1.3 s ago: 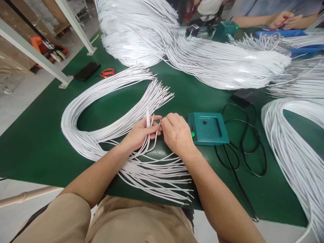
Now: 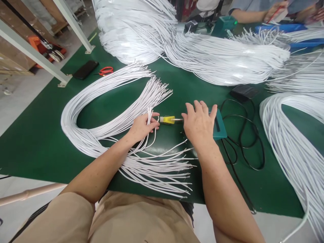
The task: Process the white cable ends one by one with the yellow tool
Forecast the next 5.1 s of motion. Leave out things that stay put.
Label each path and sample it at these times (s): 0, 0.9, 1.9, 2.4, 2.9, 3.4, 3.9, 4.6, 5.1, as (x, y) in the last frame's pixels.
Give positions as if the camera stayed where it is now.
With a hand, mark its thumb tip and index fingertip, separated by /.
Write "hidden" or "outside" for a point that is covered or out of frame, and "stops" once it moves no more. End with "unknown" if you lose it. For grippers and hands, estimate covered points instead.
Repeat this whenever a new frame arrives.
left hand: (160, 123)/(159, 115) (162, 127)/(162, 119) (161, 124)/(149, 125) (162, 125)/(149, 126) (160, 123)/(162, 114) (160, 121)/(158, 114) (159, 122)/(158, 114) (160, 124)/(160, 116) (158, 121)/(158, 117)
right hand: (186, 113)/(188, 104) (159, 117)/(159, 118) (161, 117)/(166, 122) (163, 112)/(161, 122) (160, 116)/(158, 119) (171, 117)/(171, 115) (176, 120)/(172, 119) (184, 112)/(185, 105) (153, 133)/(150, 136)

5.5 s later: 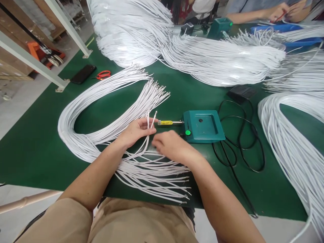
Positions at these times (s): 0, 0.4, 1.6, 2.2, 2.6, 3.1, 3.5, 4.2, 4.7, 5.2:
left hand: (157, 130)/(157, 121) (160, 131)/(156, 129) (160, 129)/(159, 124) (161, 129)/(163, 129) (158, 125)/(159, 127) (158, 125)/(156, 115) (156, 125)/(157, 117) (159, 126)/(155, 118) (158, 129)/(157, 123) (159, 127)/(157, 118)
right hand: (155, 140)/(156, 147) (158, 120)/(160, 123) (159, 120)/(158, 122) (158, 113)/(163, 127) (159, 117)/(155, 120) (159, 119)/(156, 120) (159, 123)/(158, 129) (167, 118)/(163, 120) (161, 122)/(158, 126) (164, 121)/(162, 123)

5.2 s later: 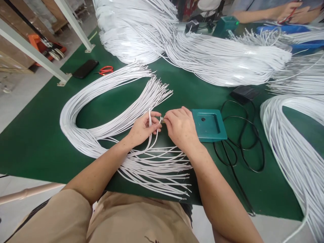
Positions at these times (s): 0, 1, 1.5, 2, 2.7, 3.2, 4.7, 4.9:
left hand: (162, 124)/(160, 115) (161, 125)/(160, 116) (157, 117)/(158, 117) (159, 125)/(161, 118) (162, 125)/(152, 124) (164, 125)/(152, 124) (160, 124)/(159, 116) (159, 124)/(159, 117)
right hand: (167, 118)/(165, 120) (186, 114)/(188, 105) (149, 136)/(148, 137) (159, 129)/(158, 138) (162, 116)/(160, 119) (166, 108)/(164, 121) (178, 119)/(173, 121) (177, 119)/(173, 121)

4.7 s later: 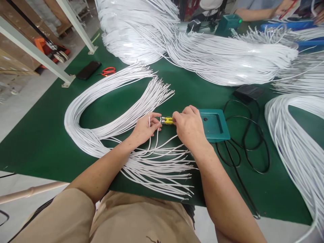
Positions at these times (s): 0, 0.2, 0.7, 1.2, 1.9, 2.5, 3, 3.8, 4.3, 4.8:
left hand: (161, 125)/(161, 116) (161, 125)/(160, 117) (162, 122)/(161, 114) (163, 124)/(161, 120) (161, 124)/(161, 115) (163, 125)/(162, 117) (163, 125)/(160, 118) (161, 124)/(161, 119) (166, 132)/(164, 116) (165, 128)/(161, 109)
right hand: (179, 120)/(174, 121) (179, 119)/(175, 121) (175, 118)/(170, 117) (171, 116)/(165, 118) (178, 121)/(174, 120) (179, 118)/(177, 116) (186, 114)/(188, 104) (154, 144)/(156, 148) (161, 120)/(162, 124) (165, 110)/(162, 119)

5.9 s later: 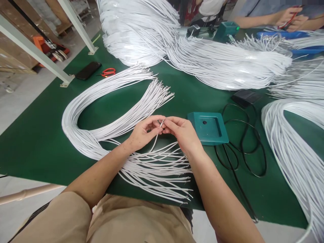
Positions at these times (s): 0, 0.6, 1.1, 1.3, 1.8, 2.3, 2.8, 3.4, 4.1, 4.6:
left hand: (162, 129)/(165, 118) (160, 126)/(161, 118) (162, 128)/(157, 120) (163, 129)/(159, 116) (164, 131)/(160, 116) (163, 130)/(159, 115) (164, 131)/(158, 122) stops
right hand: (164, 119)/(162, 125) (165, 123)/(163, 124) (171, 121)/(167, 120) (169, 120)/(163, 119) (164, 121)/(161, 122) (164, 119)/(161, 119) (167, 119)/(162, 121) (163, 123)/(161, 124) (176, 124)/(171, 123) (177, 124)/(172, 126)

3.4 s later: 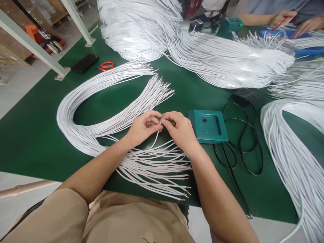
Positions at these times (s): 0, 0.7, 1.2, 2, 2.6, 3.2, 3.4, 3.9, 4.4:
small bunch of white cables: (156, 137) (155, 137) (155, 136) (154, 134) (154, 134) (152, 135) (156, 136) (156, 136) (164, 135)
left hand: (163, 127)/(161, 117) (161, 125)/(158, 117) (161, 125)/(159, 117) (162, 123)/(160, 113) (163, 125)/(162, 114) (167, 130)/(166, 110) (161, 136)/(160, 116) (124, 159)/(128, 144) (177, 153)/(182, 150)
right hand: (163, 120)/(161, 121) (177, 122)/(171, 120) (177, 121)/(172, 123) (176, 113)/(171, 115) (177, 112)/(170, 113) (165, 123)/(164, 127) (186, 118)/(180, 119) (227, 110)/(218, 111) (222, 110)/(215, 113)

